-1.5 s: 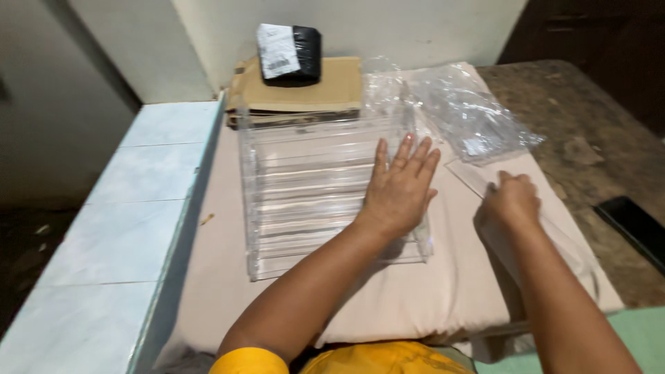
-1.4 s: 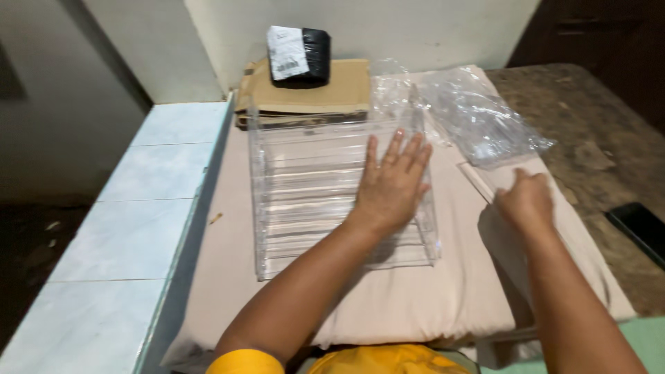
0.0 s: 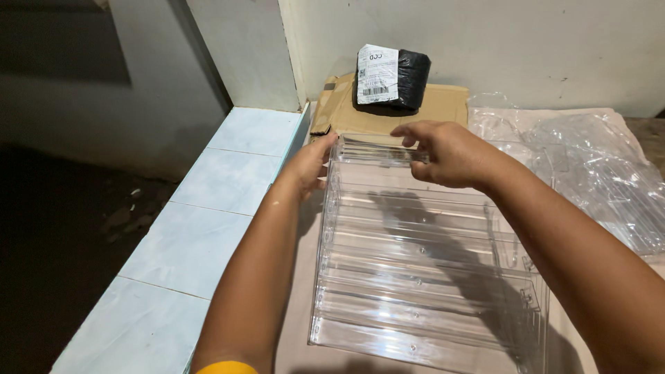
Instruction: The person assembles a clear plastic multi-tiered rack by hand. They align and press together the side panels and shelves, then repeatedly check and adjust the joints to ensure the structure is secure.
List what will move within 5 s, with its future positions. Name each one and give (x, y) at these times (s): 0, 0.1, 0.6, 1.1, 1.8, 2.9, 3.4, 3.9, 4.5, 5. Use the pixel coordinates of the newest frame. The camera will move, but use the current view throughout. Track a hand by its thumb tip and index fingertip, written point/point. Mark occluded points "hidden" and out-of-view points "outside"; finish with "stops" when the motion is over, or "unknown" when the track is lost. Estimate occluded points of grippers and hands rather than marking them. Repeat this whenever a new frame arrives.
clear plastic tiered rack: (428, 260) (429, 259) (429, 255) (435, 269) (440, 268) (442, 263) (441, 264) (440, 265) (434, 272) (435, 276)
long clear plastic shelf strip: (445, 166) (444, 164) (442, 159) (457, 181) (464, 180) (458, 173) (460, 174) (459, 177) (456, 177) (463, 170)
left hand: (334, 134)/(348, 147) (337, 133)/(347, 145) (341, 130)/(349, 143) (350, 143)/(361, 159) (351, 146)/(359, 156) (351, 140)/(361, 159) (349, 139)/(362, 160) (350, 147)/(362, 154) (367, 147)/(354, 122) (530, 190)/(527, 155)
right hand: (414, 168)/(395, 130) (413, 166)/(394, 130) (410, 161)/(391, 127) (414, 191)/(392, 145) (418, 196)/(389, 144) (417, 186)/(393, 140) (372, 178)/(362, 138) (367, 177)/(359, 138) (467, 144)/(468, 112) (578, 206)/(583, 180)

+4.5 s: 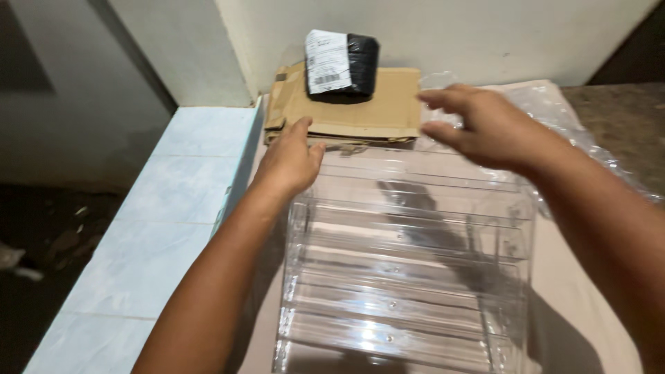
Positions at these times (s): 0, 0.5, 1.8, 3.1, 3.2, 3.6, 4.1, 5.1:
clear plastic tiered rack: (405, 265) (407, 269) (411, 251) (428, 248) (430, 248) (463, 263) (472, 273) (476, 275)
long clear plastic shelf strip: (416, 168) (418, 161) (409, 161) (398, 156) (397, 155) (401, 182) (400, 199) (398, 236)
left hand: (322, 143)/(306, 117) (489, 173)/(484, 136) (512, 160)/(501, 127) (425, 138)/(442, 113) (405, 141)/(433, 112) (406, 162)/(423, 143) (426, 156)/(427, 143) (430, 130)/(425, 140)
right hand: (423, 132)/(421, 96) (536, 182)/(538, 155) (522, 174)/(507, 162) (504, 137)/(493, 122) (503, 133)/(492, 119) (499, 131)/(482, 117) (487, 134)/(469, 118) (467, 132)/(464, 126)

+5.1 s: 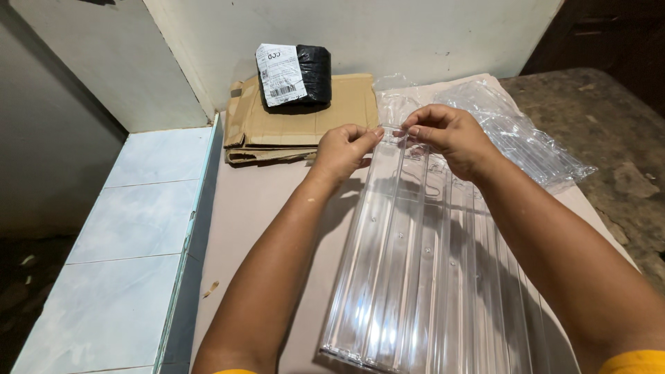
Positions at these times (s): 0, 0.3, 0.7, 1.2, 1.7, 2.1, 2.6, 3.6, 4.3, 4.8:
left hand: (380, 132)/(377, 142) (379, 133)/(376, 136) (377, 133)/(373, 133) (381, 132)/(375, 137) (382, 129)/(384, 132) (380, 129)/(384, 134) (382, 130)/(384, 133) (379, 131)/(382, 128) stops
right hand: (413, 130)/(409, 125) (411, 128)/(406, 124) (409, 128)/(404, 124) (408, 127)/(405, 127) (405, 127)/(398, 130) (406, 125)/(397, 130) (406, 126)/(397, 129) (402, 125)/(394, 129) stops

